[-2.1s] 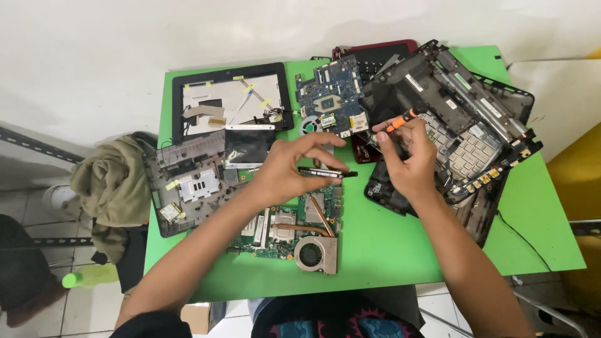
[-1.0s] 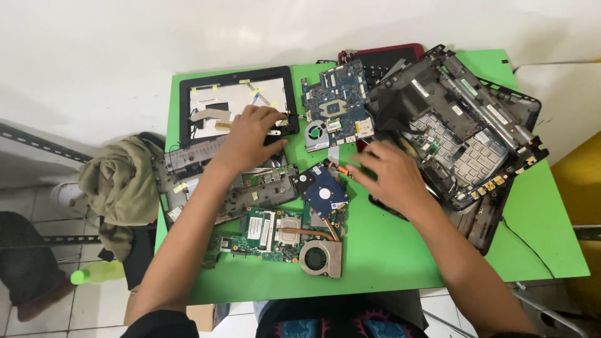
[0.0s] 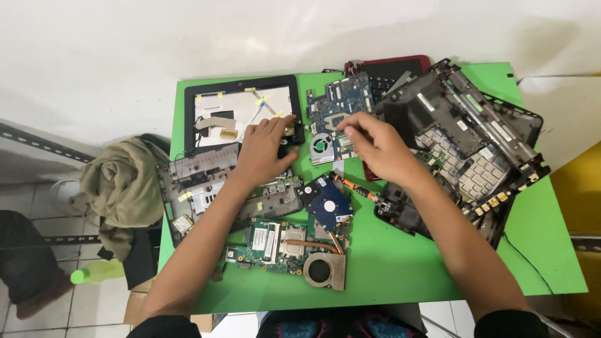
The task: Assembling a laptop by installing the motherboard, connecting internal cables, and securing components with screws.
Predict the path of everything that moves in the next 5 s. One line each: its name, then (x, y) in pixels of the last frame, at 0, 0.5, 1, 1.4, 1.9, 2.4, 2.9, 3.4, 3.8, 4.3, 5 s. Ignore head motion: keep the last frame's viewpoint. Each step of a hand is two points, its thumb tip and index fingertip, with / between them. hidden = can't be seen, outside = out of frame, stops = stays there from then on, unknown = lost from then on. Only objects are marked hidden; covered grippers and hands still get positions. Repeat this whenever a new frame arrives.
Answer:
black drive caddy with silver rails: (270, 160) (269, 159) (267, 160) (259, 142) (336, 158) (385, 160) (388, 163) (392, 167) stops
narrow green port board: (273, 184) (273, 184) (273, 184) (273, 184) (276, 183) (278, 181) (338, 181) (399, 169) (397, 178) (389, 196) (389, 196)
large green motherboard with fan: (291, 246) (291, 246) (291, 246) (291, 246) (291, 246) (291, 246) (291, 246) (291, 246) (294, 247) (289, 249) (314, 266)
small wireless card: (345, 139) (383, 124) (401, 144) (356, 198) hidden hidden hidden hidden hidden hidden hidden
left hand: (295, 152)/(295, 122) (296, 148)/(291, 133) (258, 184)/(253, 132) (246, 141)/(246, 137) (318, 163)/(320, 154) (274, 188)/(282, 181) (337, 163)/(343, 158) (296, 280)/(312, 198) (305, 283)/(315, 203) (297, 273)/(320, 225) (319, 292)/(327, 237)
right hand: (353, 135)/(342, 131) (391, 136)/(368, 116) (396, 154)/(385, 151) (355, 207)/(357, 209) (356, 163)/(349, 149) (390, 162)/(406, 170) (374, 190)/(363, 188) (444, 167)/(444, 180) (421, 159)/(431, 162) (351, 248)/(345, 228) (365, 282)/(357, 266)

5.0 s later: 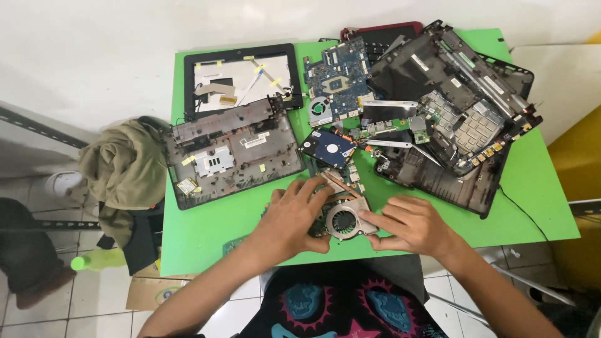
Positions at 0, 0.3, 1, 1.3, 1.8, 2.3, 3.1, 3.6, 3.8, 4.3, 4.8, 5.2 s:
large green motherboard with fan: (317, 214) (309, 210) (455, 84) (433, 99) (429, 97) stops
blue motherboard with fan: (338, 82) (338, 82) (338, 82) (342, 74) (344, 61) (355, 125) (401, 97) (356, 126) (306, 163) (286, 179) stops
small gray laptop bottom case with yellow tape: (235, 152) (235, 152) (235, 152) (235, 152) (235, 152) (235, 152) (252, 171) (278, 178) (273, 175) (283, 170) stops
left hand: (322, 243)/(329, 192) (319, 234)/(329, 187) (294, 104)/(297, 101) (342, 132)/(344, 85) (317, 84)/(330, 72) (312, 148)/(330, 141) (263, 149)/(264, 125) (270, 132)/(272, 120) (242, 121)/(244, 117) (263, 147)/(261, 141) stops
right hand: (367, 231)/(359, 214) (366, 216)/(355, 202) (552, 59)/(540, 79) (505, 88)/(511, 121) (419, 124)/(414, 118) (370, 104)/(372, 118) (426, 114)/(430, 107) (376, 139)/(387, 156) (318, 170)/(331, 187) (311, 213)/(310, 235) (310, 202)/(317, 153) (312, 205)/(329, 161)

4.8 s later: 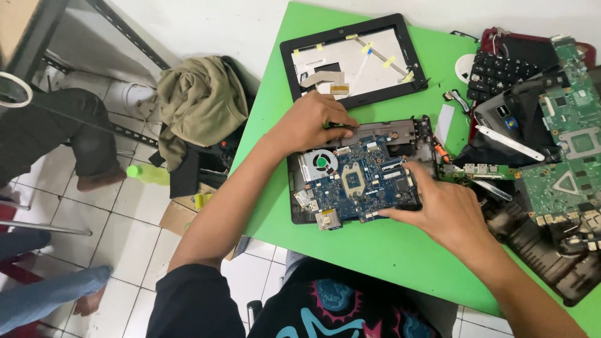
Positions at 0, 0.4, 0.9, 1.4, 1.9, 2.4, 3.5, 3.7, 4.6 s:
blue motherboard with fan: (357, 179) (356, 179) (363, 182) (368, 181) (369, 182) (350, 191) (360, 192) (357, 195) (353, 190)
left hand: (355, 136)/(356, 129) (355, 136)/(356, 128) (357, 130)/(357, 127) (355, 121)/(354, 119) (369, 152)/(365, 137) (367, 146)/(359, 152) (359, 135)/(361, 133) (357, 135)/(359, 133) (343, 126)/(355, 126)
right hand: (383, 215)/(408, 164) (382, 217)/(415, 177) (401, 188)/(405, 191) (420, 180)/(414, 182) (416, 181)/(404, 176) (391, 209)/(376, 193) (405, 185)/(394, 192) (405, 192)/(398, 201) (405, 190)/(388, 190)

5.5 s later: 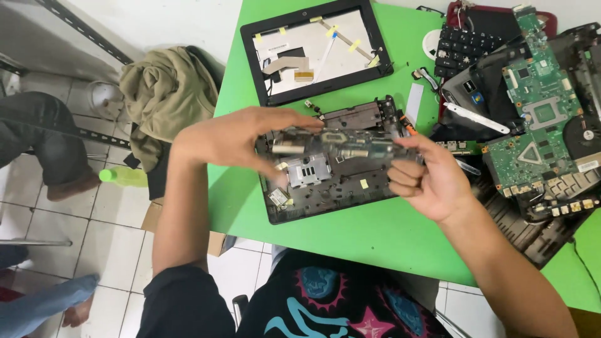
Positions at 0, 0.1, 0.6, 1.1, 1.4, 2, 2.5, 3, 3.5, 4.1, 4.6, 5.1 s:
blue motherboard with fan: (338, 145) (344, 140) (325, 75) (315, 77) (332, 117) (341, 125) (343, 126) (374, 102) (343, 125) (384, 84) (544, 60) (548, 70)
small gray laptop bottom case with yellow tape: (333, 167) (333, 167) (333, 167) (333, 167) (333, 167) (333, 167) (333, 167) (333, 167) (333, 167) (333, 167) (344, 171) (361, 85)
left hand: (284, 186)/(321, 125) (296, 150)/(319, 128) (279, 85)/(272, 100) (252, 61)/(236, 89) (270, 86)/(268, 100) (295, 96)/(288, 110) (298, 101)/(299, 107) (293, 95)/(310, 92) (268, 140)/(272, 135) (301, 93)/(310, 83) (332, 151)/(334, 115) (325, 68)/(321, 32)
right hand: (398, 141)/(389, 147) (397, 133)/(397, 151) (393, 128)/(381, 133) (385, 138)/(375, 138) (413, 121)/(401, 148) (391, 140)/(400, 164) (387, 140)/(395, 163) (426, 124)/(426, 150) (376, 157)/(400, 177) (430, 130)/(457, 154) (568, 119)/(564, 161) (564, 126)/(561, 160)

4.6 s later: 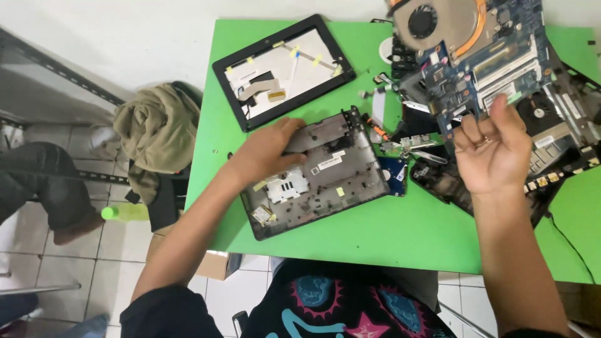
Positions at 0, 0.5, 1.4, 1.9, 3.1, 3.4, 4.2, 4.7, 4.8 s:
blue motherboard with fan: (474, 52) (487, 58) (350, 131) (315, 77) (376, 10) (394, 52) (399, 59) stops
small gray laptop bottom case with yellow tape: (312, 174) (297, 97) (272, 127) stops
left hand: (306, 158)/(303, 125) (290, 84)/(283, 53) (298, 69)/(303, 55) (281, 72)/(286, 49) (363, 41)/(332, 23) (377, 62)/(371, 65) (384, 94)/(377, 89) (384, 111)/(370, 93) (388, 113)/(357, 141)
right hand: (501, 100)/(507, 138) (504, 107)/(508, 138) (388, 154)/(378, 156) (385, 146)/(358, 149) (352, 190)/(342, 190) (350, 205)/(341, 207) (365, 227)/(353, 229) (533, 189)/(516, 183) (592, 185)/(569, 184)

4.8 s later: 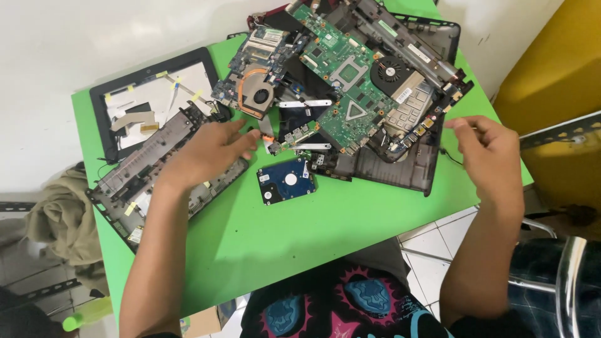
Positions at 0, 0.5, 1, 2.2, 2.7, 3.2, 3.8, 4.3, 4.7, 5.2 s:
large green motherboard with fan: (348, 80) (348, 80) (336, 85) (317, 64) (318, 84) (320, 80) (310, 72) (316, 82) (320, 89) (323, 95)
black laptop palmrest with silver keyboard backing: (393, 75) (388, 81) (394, 81) (371, 62) (391, 87) (385, 76) (344, 67) (326, 69) (308, 71) (396, 97)
large black laptop bottom case: (390, 158) (390, 158) (390, 158) (386, 125) (357, 146) (369, 112) (355, 75) (335, 78) (318, 76) (377, 138)
small green motherboard: hidden hidden hidden hidden hidden hidden (349, 93) (339, 91) (359, 102) (491, 178)
left hand: (260, 131)/(252, 164) (283, 156)/(270, 134) (344, 156)/(329, 94) (314, 105)/(316, 79) (331, 129)/(351, 107) (325, 151)/(348, 110) (317, 120)/(317, 87) (305, 109)/(302, 80) (292, 105)/(283, 76) (331, 157)/(367, 144)
right hand: (460, 123)/(446, 127) (423, 121)/(422, 140) (440, 104)/(450, 123) (447, 95)/(447, 111) (429, 78)/(429, 99) (411, 63)/(404, 64) (347, 104)/(368, 93) (337, 115)/(358, 104) (372, 115)/(368, 99) (528, 186)/(517, 175)

